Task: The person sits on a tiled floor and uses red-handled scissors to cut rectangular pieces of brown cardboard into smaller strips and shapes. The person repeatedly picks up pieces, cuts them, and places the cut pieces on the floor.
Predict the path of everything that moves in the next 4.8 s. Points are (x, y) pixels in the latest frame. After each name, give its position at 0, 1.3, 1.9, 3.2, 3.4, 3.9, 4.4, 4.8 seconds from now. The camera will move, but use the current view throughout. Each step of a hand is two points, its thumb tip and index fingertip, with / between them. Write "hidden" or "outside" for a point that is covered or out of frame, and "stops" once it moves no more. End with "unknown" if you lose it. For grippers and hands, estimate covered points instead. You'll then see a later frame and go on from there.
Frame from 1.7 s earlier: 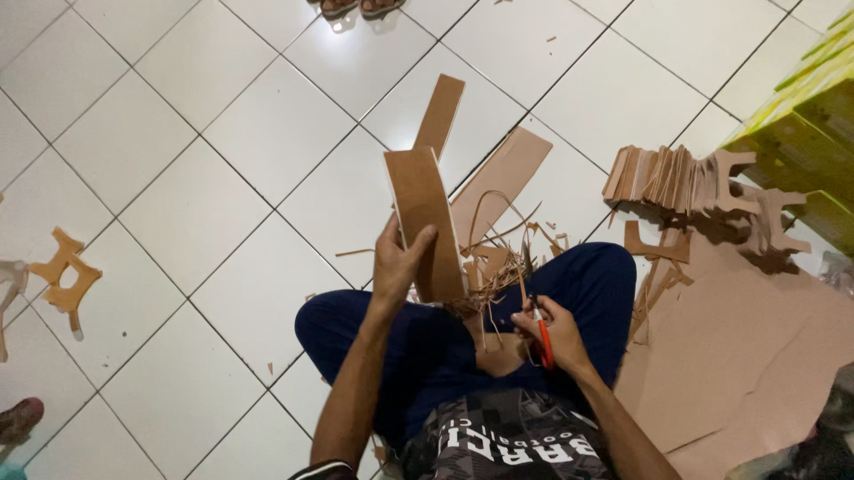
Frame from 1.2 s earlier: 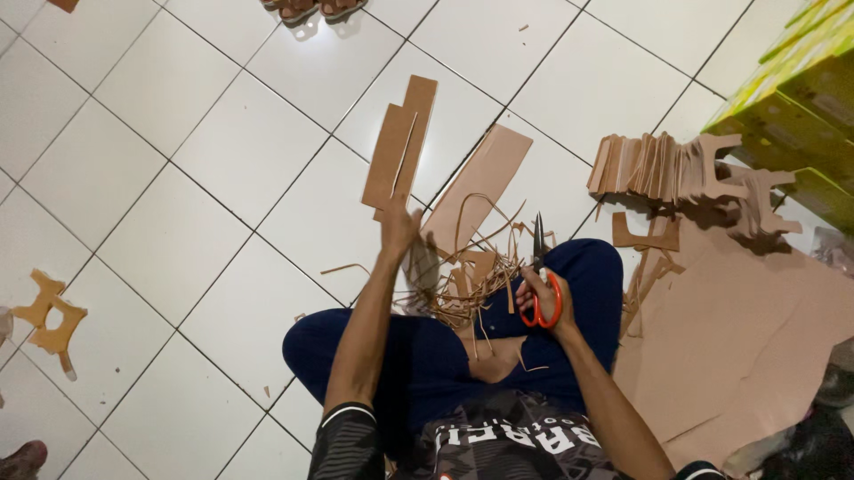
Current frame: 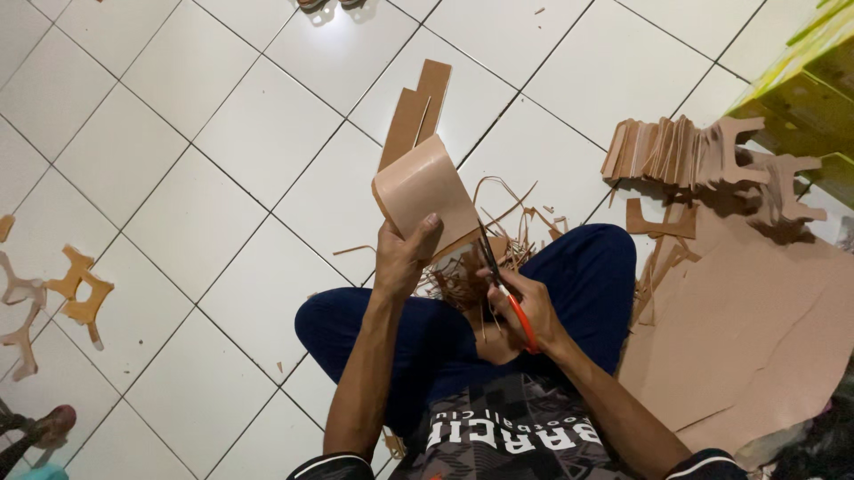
red-handled scissors: (503, 288) (509, 291) (515, 293) (522, 294) (514, 292) (517, 295) (515, 285) (510, 275)
pale pink and brown cardboard piece: (426, 196) (442, 228) (449, 238) (464, 274) (469, 287) (475, 304) (484, 315) (485, 316)
left hand: (432, 219)/(429, 205) (439, 233)/(422, 202) (442, 241)/(434, 215) (448, 249)/(439, 224) (438, 237)/(427, 215) (442, 240)/(431, 216) (452, 246)/(439, 212) (460, 254)/(451, 223)
right hand: (488, 290)/(484, 274) (500, 299)/(500, 291) (508, 302)/(501, 295) (511, 292)/(526, 305) (506, 295)/(519, 301) (515, 300)/(515, 295) (512, 294)/(501, 278) (494, 271)/(490, 276)

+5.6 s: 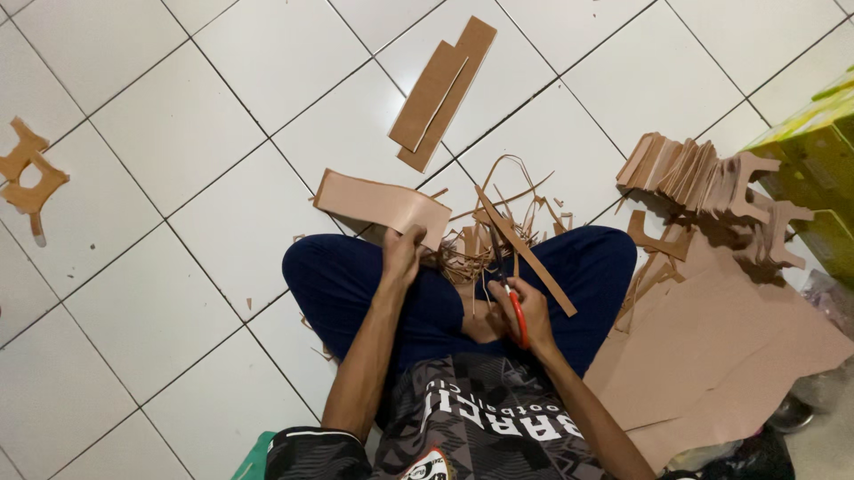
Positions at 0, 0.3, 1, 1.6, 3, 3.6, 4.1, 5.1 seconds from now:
red-handled scissors: (506, 283) (494, 288) (496, 288) (510, 289) (515, 288) (513, 292) (511, 292) (537, 257)
pale pink and brown cardboard piece: (383, 207) (423, 192) (439, 206) (456, 210) (460, 227) (463, 257) (472, 280) (486, 304)
left hand: (431, 207)/(423, 198) (430, 225)/(430, 206) (444, 228)/(441, 205) (467, 229)/(458, 202) (466, 229)/(448, 190) (459, 221)/(445, 188) (456, 215)/(443, 192) (490, 241)/(482, 215)
right hand: (489, 280)/(491, 288) (482, 290)/(479, 287) (483, 290)/(490, 306) (495, 286)/(492, 297) (492, 287)/(491, 274) (489, 290)/(489, 280) (490, 294)/(489, 288) (523, 252)/(512, 261)

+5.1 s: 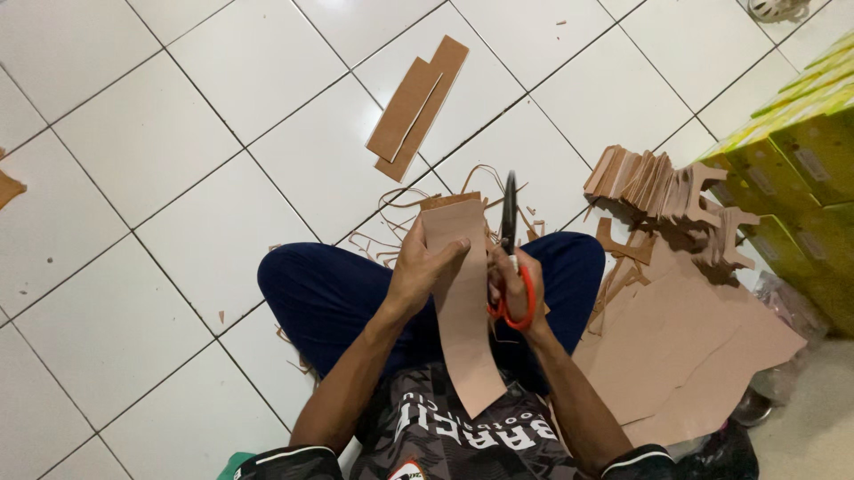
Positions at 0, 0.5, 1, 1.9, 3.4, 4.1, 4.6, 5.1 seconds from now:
red-handled scissors: (511, 257) (505, 282) (497, 292) (583, 229) (495, 310) (480, 325) (486, 333) (491, 323)
pale pink and brown cardboard piece: (463, 303) (427, 240) (419, 258) (478, 251) (443, 270) (431, 271) (420, 271) (439, 270)
left hand: (466, 241)/(457, 217) (452, 235)/(448, 216) (454, 255)/(449, 238) (471, 268)/(471, 256) (473, 316)/(471, 307) (450, 319)/(450, 319) (455, 317)/(458, 326) (460, 330)/(454, 335)
right hand: (497, 252)/(487, 262) (488, 284)/(479, 266) (479, 292)/(480, 299) (562, 217)/(561, 217) (476, 306)/(486, 294) (455, 318)/(466, 306) (462, 328)/(475, 315) (465, 321)/(474, 309)

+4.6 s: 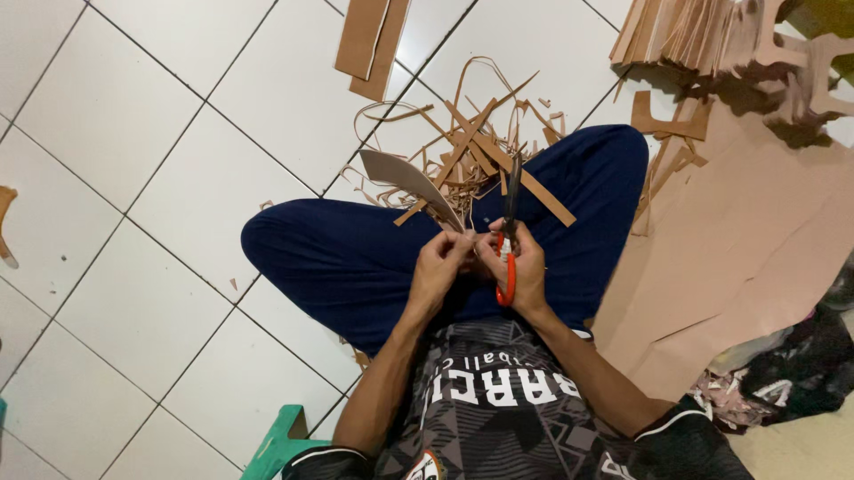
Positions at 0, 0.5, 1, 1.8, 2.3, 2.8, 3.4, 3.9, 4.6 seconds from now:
red-handled scissors: (507, 244) (511, 231) (520, 231) (525, 221) (535, 220) (517, 231) (525, 221) (542, 195) (535, 187)
pale pink and brown cardboard piece: (419, 187) (441, 182) (452, 186) (473, 200) (485, 217) (490, 230) (496, 269) (495, 265) (495, 278)
left hand: (467, 232)/(474, 242) (476, 245)/(470, 252) (477, 234)/(478, 245) (484, 234)/(480, 242) (485, 220)/(482, 233) (486, 223)/(477, 228) (489, 217)/(475, 224) (487, 204)/(482, 213) (488, 184)/(484, 197)
right hand: (479, 242)/(491, 226) (481, 234)/(489, 219) (490, 232)/(498, 218) (496, 227)/(507, 213) (500, 221)/(514, 209) (490, 230)/(505, 220) (496, 219)/(511, 207) (504, 194)/(519, 183) (503, 183)/(523, 172)

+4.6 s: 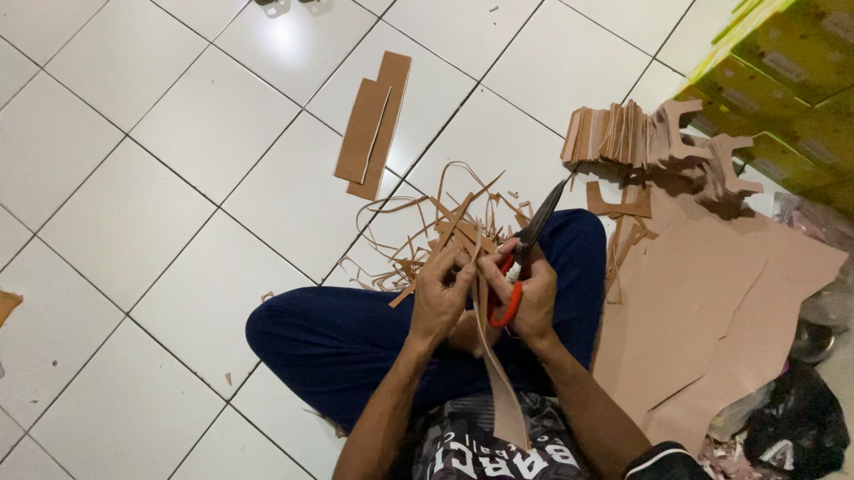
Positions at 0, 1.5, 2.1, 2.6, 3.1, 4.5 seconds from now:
red-handled scissors: (514, 264) (489, 249) (490, 255) (482, 330) (483, 300) (490, 366)
pale pink and brown cardboard piece: (488, 347) (462, 331) (448, 303) (442, 317) (444, 307) (431, 261)
left hand: (474, 264)/(471, 275) (434, 241)/(444, 250) (455, 294)/(479, 281) (429, 292)/(448, 278) (439, 318)/(453, 308) (418, 275)/(417, 256)
right hand: (486, 262)/(502, 252) (462, 250)/(473, 235) (462, 245)/(473, 236) (452, 330)/(467, 308) (455, 298)/(469, 280) (485, 362)/(478, 377)

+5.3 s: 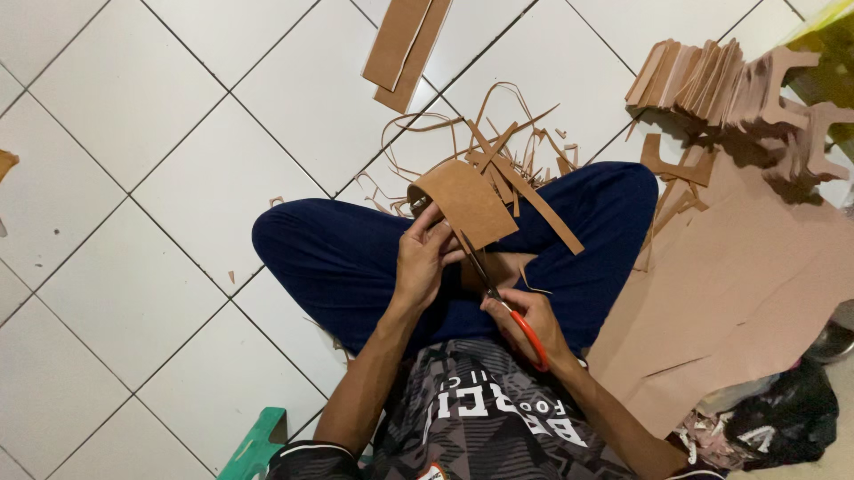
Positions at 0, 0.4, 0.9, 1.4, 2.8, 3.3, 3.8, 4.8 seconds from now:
pale pink and brown cardboard piece: (462, 199) (463, 202) (438, 186) (462, 200) (480, 183) (473, 186) (473, 191) (450, 191)
left hand: (448, 220)/(449, 196) (450, 221)/(454, 200) (436, 199)/(439, 179) (441, 217)/(444, 183) (452, 205)/(450, 166) (451, 215)/(449, 180) (452, 225)/(453, 193) (439, 200)/(445, 179)
right hand: (488, 302)/(483, 311) (490, 302)/(488, 317) (482, 305)/(484, 318) (484, 303)/(488, 315) (509, 302)/(499, 317) (502, 302)/(494, 309) (498, 302)/(499, 319) (488, 307)/(496, 321)

